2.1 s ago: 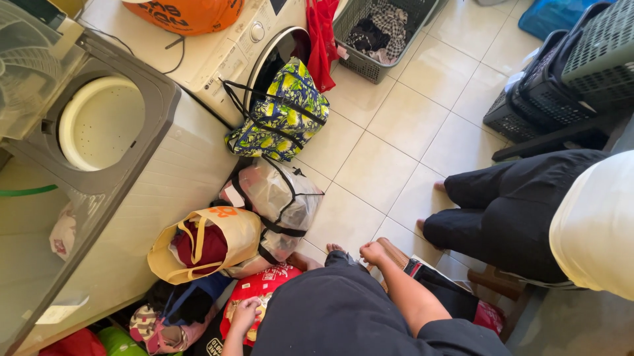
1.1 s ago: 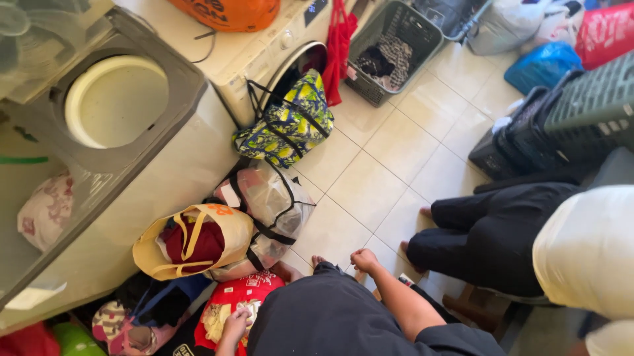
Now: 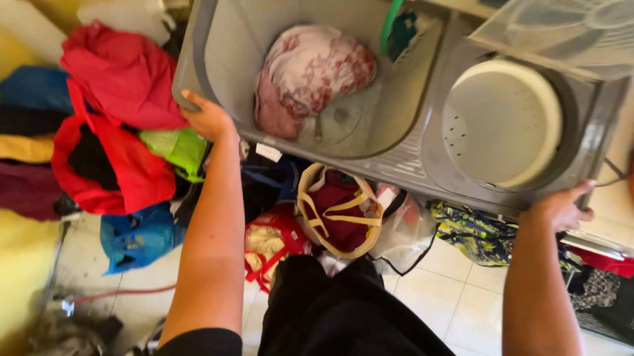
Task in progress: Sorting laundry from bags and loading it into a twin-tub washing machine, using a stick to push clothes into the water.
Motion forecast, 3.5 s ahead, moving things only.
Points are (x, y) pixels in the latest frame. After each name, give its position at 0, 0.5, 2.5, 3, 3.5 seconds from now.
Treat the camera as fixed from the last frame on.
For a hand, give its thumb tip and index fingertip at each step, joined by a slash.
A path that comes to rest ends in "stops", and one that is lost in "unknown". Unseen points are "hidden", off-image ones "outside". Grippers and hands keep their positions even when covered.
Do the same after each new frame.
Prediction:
right hand: (598, 188)/(593, 217) (591, 177)/(592, 206) (573, 181)/(600, 198) (588, 175)/(583, 203) (587, 184)/(583, 212)

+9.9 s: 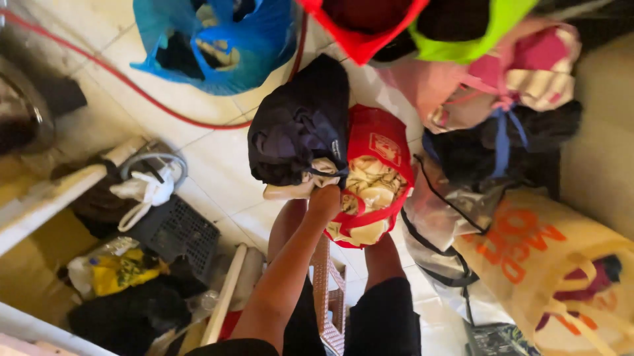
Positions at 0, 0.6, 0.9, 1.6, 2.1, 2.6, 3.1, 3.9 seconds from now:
dark navy tote bag of clothes: (299, 129) (302, 139) (301, 132) (302, 125) (307, 123) (293, 124) (280, 122) (301, 85)
red tote bag of cream laundry: (371, 178) (361, 184) (357, 182) (351, 189) (347, 194) (345, 183) (356, 178) (333, 185)
left hand: (341, 196)/(334, 200) (343, 189)/(337, 188) (339, 181)/(334, 183) (339, 181)/(337, 185) (342, 177)/(338, 181) (335, 165)/(332, 173) (286, 147)/(245, 129) (270, 110)/(260, 97)

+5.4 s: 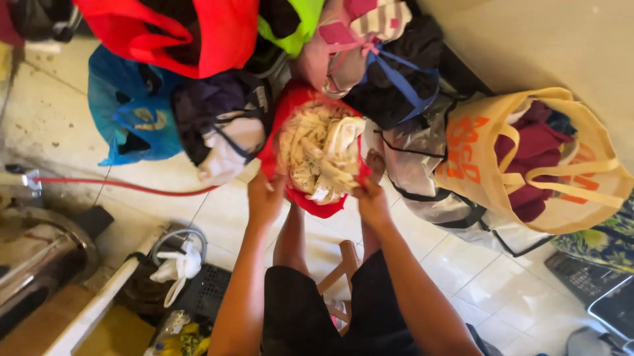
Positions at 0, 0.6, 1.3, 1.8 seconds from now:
red tote bag of cream laundry: (317, 148) (324, 167) stops
left hand: (282, 174)/(278, 172) (259, 270)/(248, 266) (376, 264)/(370, 251) (331, 234)/(335, 242)
right hand: (355, 189)/(351, 177) (429, 244)/(431, 228) outside outside

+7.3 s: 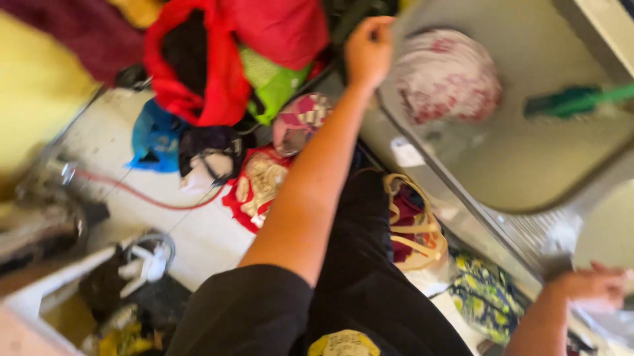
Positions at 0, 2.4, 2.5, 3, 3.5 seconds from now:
left hand: (381, 28)/(391, 21) (391, 2)/(378, 9) (384, 13)/(392, 6) (404, 13)/(397, 10) (410, 11)/(399, 11)
right hand: (631, 277)/(596, 264) (624, 264)/(589, 269) (624, 264)/(592, 258) outside/(600, 259) outside/(600, 257)

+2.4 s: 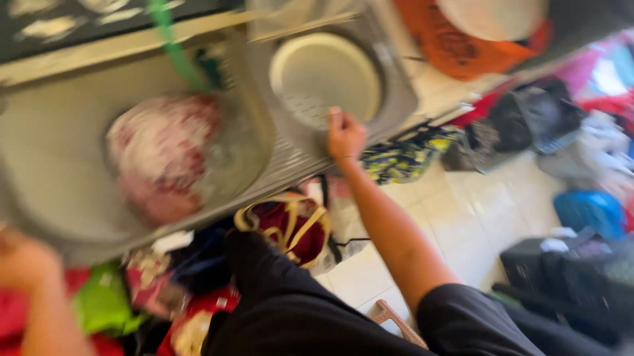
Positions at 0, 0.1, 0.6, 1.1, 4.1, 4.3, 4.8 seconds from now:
left hand: outside/(10, 233) (6, 239)/(3, 229) outside/(3, 231) outside/(3, 231) unknown
right hand: (334, 110)/(337, 131) (336, 109)/(331, 122) (338, 109)/(329, 122) (336, 106)/(327, 122) (327, 107)/(329, 123) (329, 108)/(327, 124) (327, 105)/(322, 121)

